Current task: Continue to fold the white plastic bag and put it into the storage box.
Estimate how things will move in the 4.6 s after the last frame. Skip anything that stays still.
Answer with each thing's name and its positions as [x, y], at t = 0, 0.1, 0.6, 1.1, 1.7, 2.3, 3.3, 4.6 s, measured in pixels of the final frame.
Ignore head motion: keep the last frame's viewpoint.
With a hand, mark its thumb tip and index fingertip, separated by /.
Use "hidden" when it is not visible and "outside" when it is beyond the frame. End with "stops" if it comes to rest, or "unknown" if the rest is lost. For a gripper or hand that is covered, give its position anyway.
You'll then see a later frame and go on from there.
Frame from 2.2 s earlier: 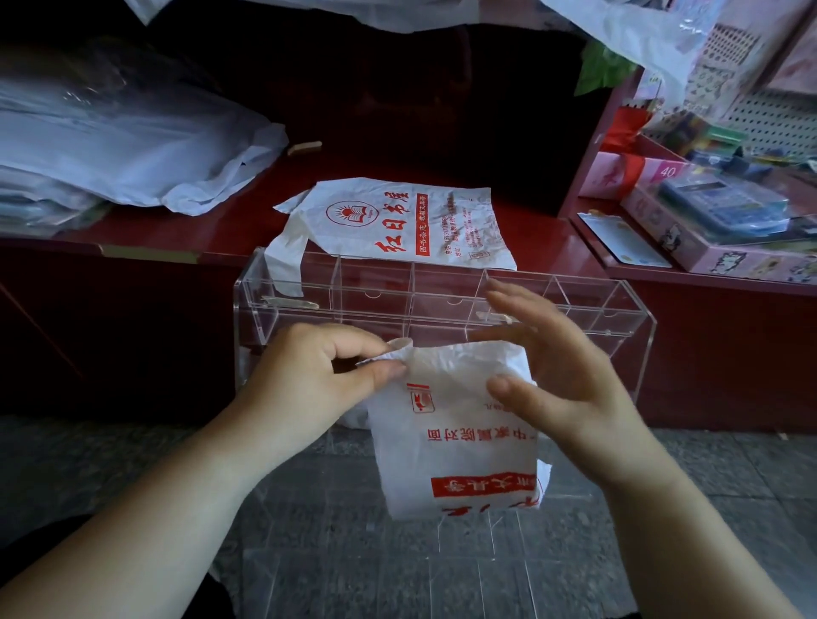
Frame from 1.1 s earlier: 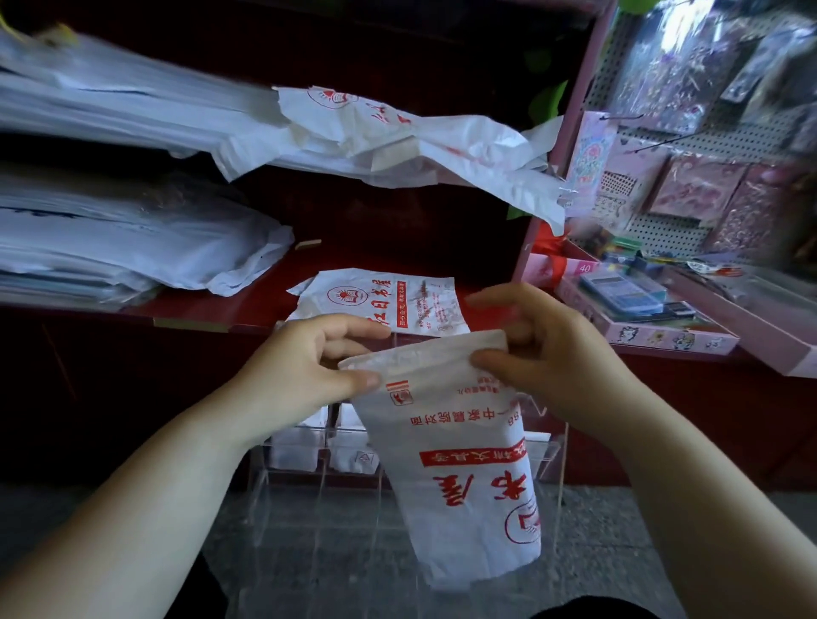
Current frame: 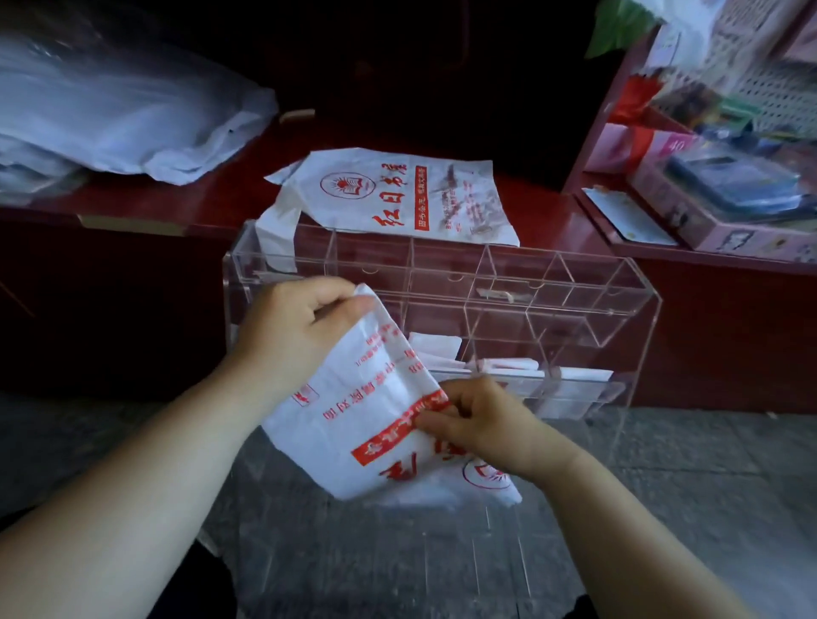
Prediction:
white plastic bag with red print: [377, 421] [376, 412] [351, 373] [363, 362] [411, 362] [421, 330] [388, 401] [418, 386]
left hand: [376, 293]/[358, 320] [353, 276]/[336, 296] [240, 241]/[238, 265] [231, 247]/[232, 246] [305, 342]/[317, 349] [272, 348]/[308, 323] [295, 336]/[300, 309] [401, 343]/[413, 344]
right hand: [407, 413]/[434, 439] [415, 416]/[444, 437] [472, 415]/[457, 427] [456, 407]/[451, 398] [532, 340]/[521, 350] [541, 334]/[540, 342] [498, 399]/[493, 369] [417, 389]/[406, 403]

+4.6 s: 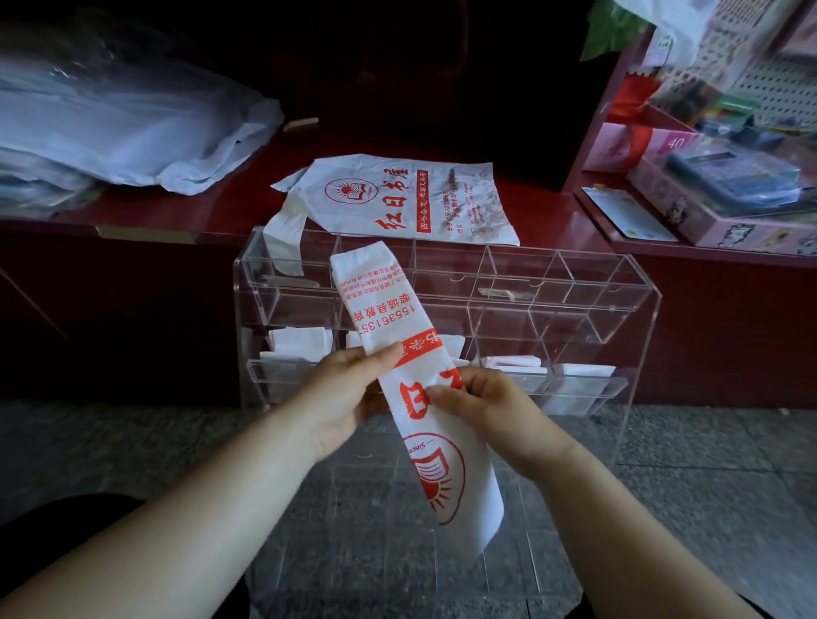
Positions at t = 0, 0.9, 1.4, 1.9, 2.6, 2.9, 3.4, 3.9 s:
white plastic bag with red print: [421, 383] [352, 294] [344, 300] [365, 303] [383, 317] [400, 333] [392, 352] [392, 352]
left hand: [404, 342]/[416, 343] [380, 341]/[385, 341] [367, 328]/[369, 329] [416, 388]/[423, 375] [429, 420]/[429, 378] [430, 440]/[438, 390] [403, 377]/[412, 375] [404, 381]/[418, 377]
right hand: [421, 386]/[410, 400] [401, 422]/[399, 437] [421, 451]/[416, 457] [424, 382]/[425, 400] [419, 403]/[404, 386] [434, 377]/[432, 340] [431, 378]/[419, 370] [408, 404]/[403, 376]

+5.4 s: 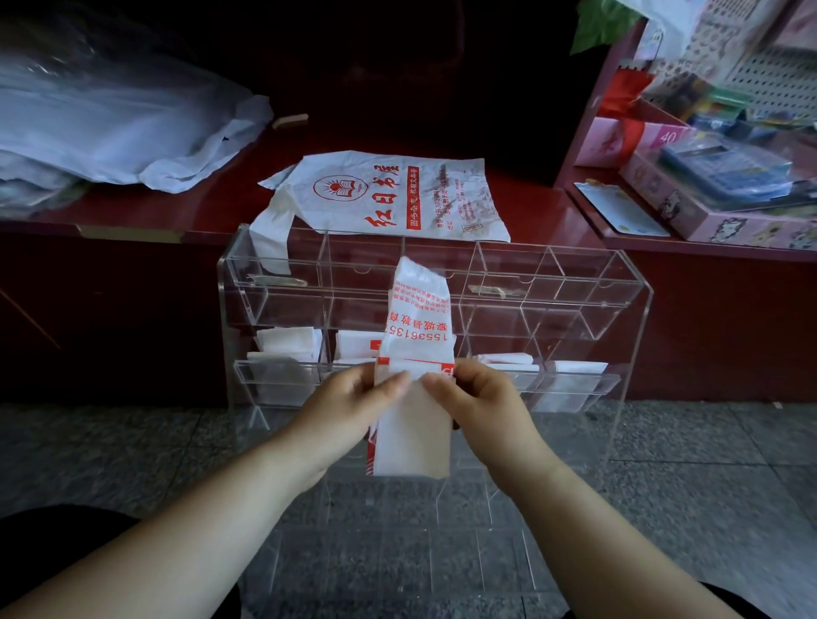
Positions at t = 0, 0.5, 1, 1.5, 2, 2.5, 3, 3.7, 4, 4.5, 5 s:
white plastic bag with red print: [414, 370] [394, 374] [396, 380] [395, 353] [391, 361] [398, 395] [404, 404] [393, 442] [396, 388] [419, 387] [495, 344]
left hand: [423, 364]/[428, 365] [387, 351]/[399, 342] [393, 366]/[416, 368] [397, 357]/[405, 350] [402, 353]/[409, 341] [394, 361]/[409, 365] [402, 373]/[420, 372] [425, 366]/[404, 387] [375, 334]/[377, 350] [387, 368]/[401, 367] [480, 326]/[463, 329]
right hand: [421, 373]/[410, 377] [434, 360]/[424, 366] [406, 396]/[394, 374] [398, 380]/[393, 398] [406, 382]/[425, 379] [423, 365]/[435, 360] [422, 370]/[423, 352] [383, 411]/[393, 432] [408, 395]/[413, 418] [451, 376]/[447, 391] [583, 372]/[568, 345]

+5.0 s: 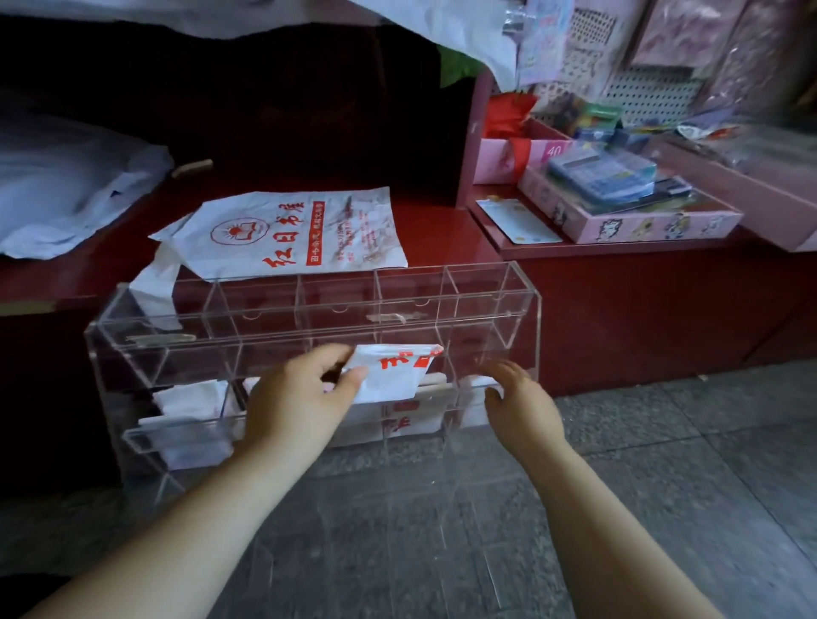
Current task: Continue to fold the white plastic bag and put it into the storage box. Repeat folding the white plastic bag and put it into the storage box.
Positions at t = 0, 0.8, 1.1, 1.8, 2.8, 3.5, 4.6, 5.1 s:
white plastic bag with red print: [389, 371] [491, 368] [492, 371] hidden hidden hidden hidden hidden
white plastic bag with red print: [287, 235] [287, 235] [287, 235] [287, 235] [317, 284] [381, 341] [385, 391] [359, 385]
left hand: [371, 356]/[357, 361] [491, 364]/[495, 338] [487, 359]/[491, 341] [258, 339]/[232, 305] [211, 323]/[242, 335] [235, 350]/[238, 334] [263, 376]/[265, 377] [192, 367]/[233, 350]
right hand: [491, 383]/[478, 358] [546, 364]/[522, 347] [550, 359]/[528, 345] [419, 305]/[413, 289] [412, 321]/[405, 303] [491, 353]/[493, 346] [488, 372]/[479, 381] [491, 363]/[472, 360]

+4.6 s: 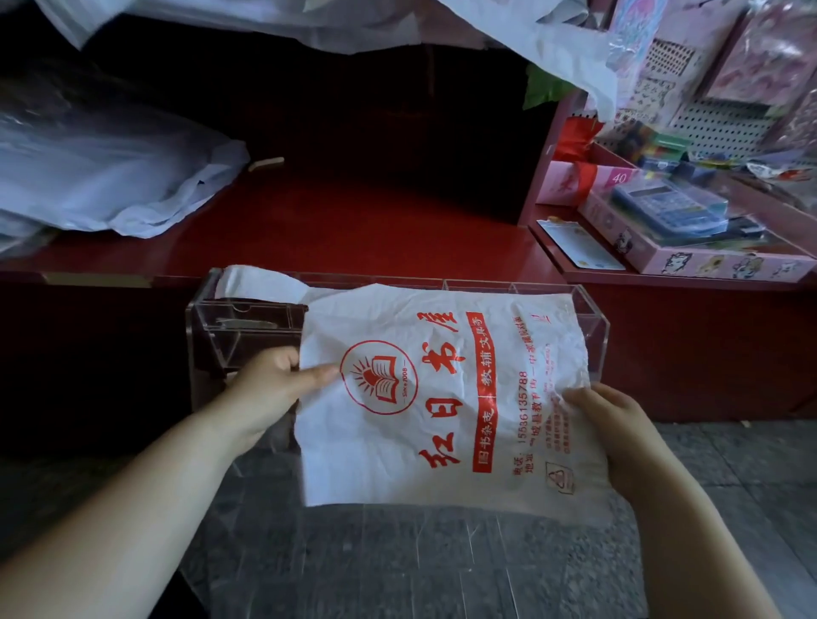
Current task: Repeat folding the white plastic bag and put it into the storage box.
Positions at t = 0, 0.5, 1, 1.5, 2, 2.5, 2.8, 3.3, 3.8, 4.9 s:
white plastic bag with red print: [444, 398] [427, 390] [412, 384] [411, 387] [407, 442] [441, 425] [423, 462] [434, 469] [424, 473] [426, 476]
left hand: [337, 370]/[339, 372] [311, 357]/[326, 343] [247, 283]/[306, 327] [277, 368]/[281, 359] [408, 383]/[393, 345] [415, 387]/[403, 412] [429, 446]/[425, 430] [425, 397]/[427, 390] [423, 400]/[419, 414] [417, 394]/[415, 412]
right hand: [554, 393]/[546, 401] [559, 384]/[545, 379] [590, 342]/[547, 367] [535, 401]/[549, 410] [508, 399]/[508, 395] [541, 406]/[501, 395] [512, 388]/[506, 398] [458, 398]/[477, 430] [462, 399]/[470, 415] [476, 392]/[475, 367]

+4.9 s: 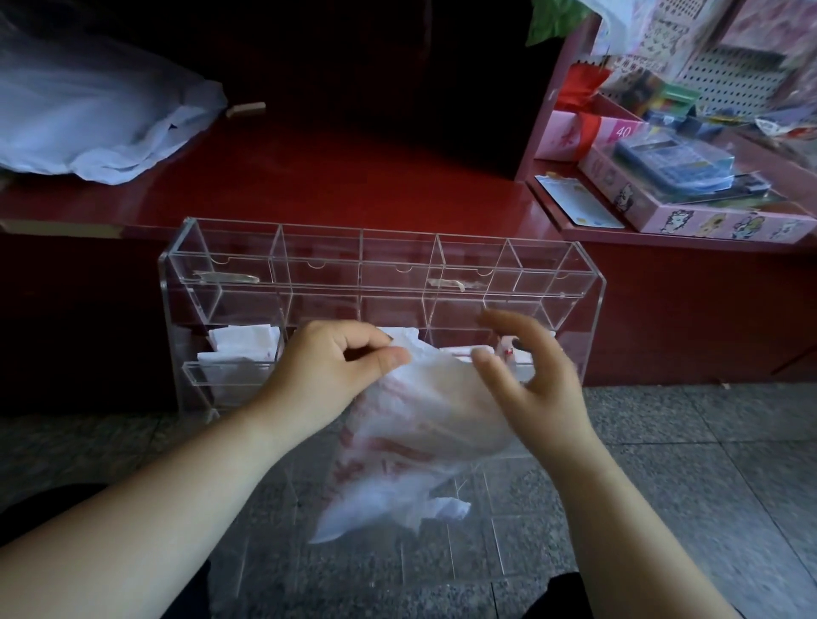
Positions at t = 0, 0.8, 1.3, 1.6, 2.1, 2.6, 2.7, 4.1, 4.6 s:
white plastic bag with red print: [415, 431] [425, 419] [446, 370] [461, 384] [448, 370] [395, 382] [388, 373] [381, 347] [400, 421]
left hand: [406, 349]/[403, 366] [395, 382]/[379, 404] [328, 339]/[312, 347] [354, 356]/[383, 378] [361, 364]/[361, 376] [305, 388]/[308, 385] [314, 365]/[298, 364] [238, 282]/[241, 336] [291, 424]/[288, 402]
right hand: [468, 346]/[467, 322] [548, 316]/[541, 320] [597, 313]/[586, 317] [598, 316]/[585, 323] [591, 321]/[580, 333] [501, 366]/[493, 374] [504, 362]/[497, 370] [587, 357]/[530, 352] [529, 364]/[529, 353]

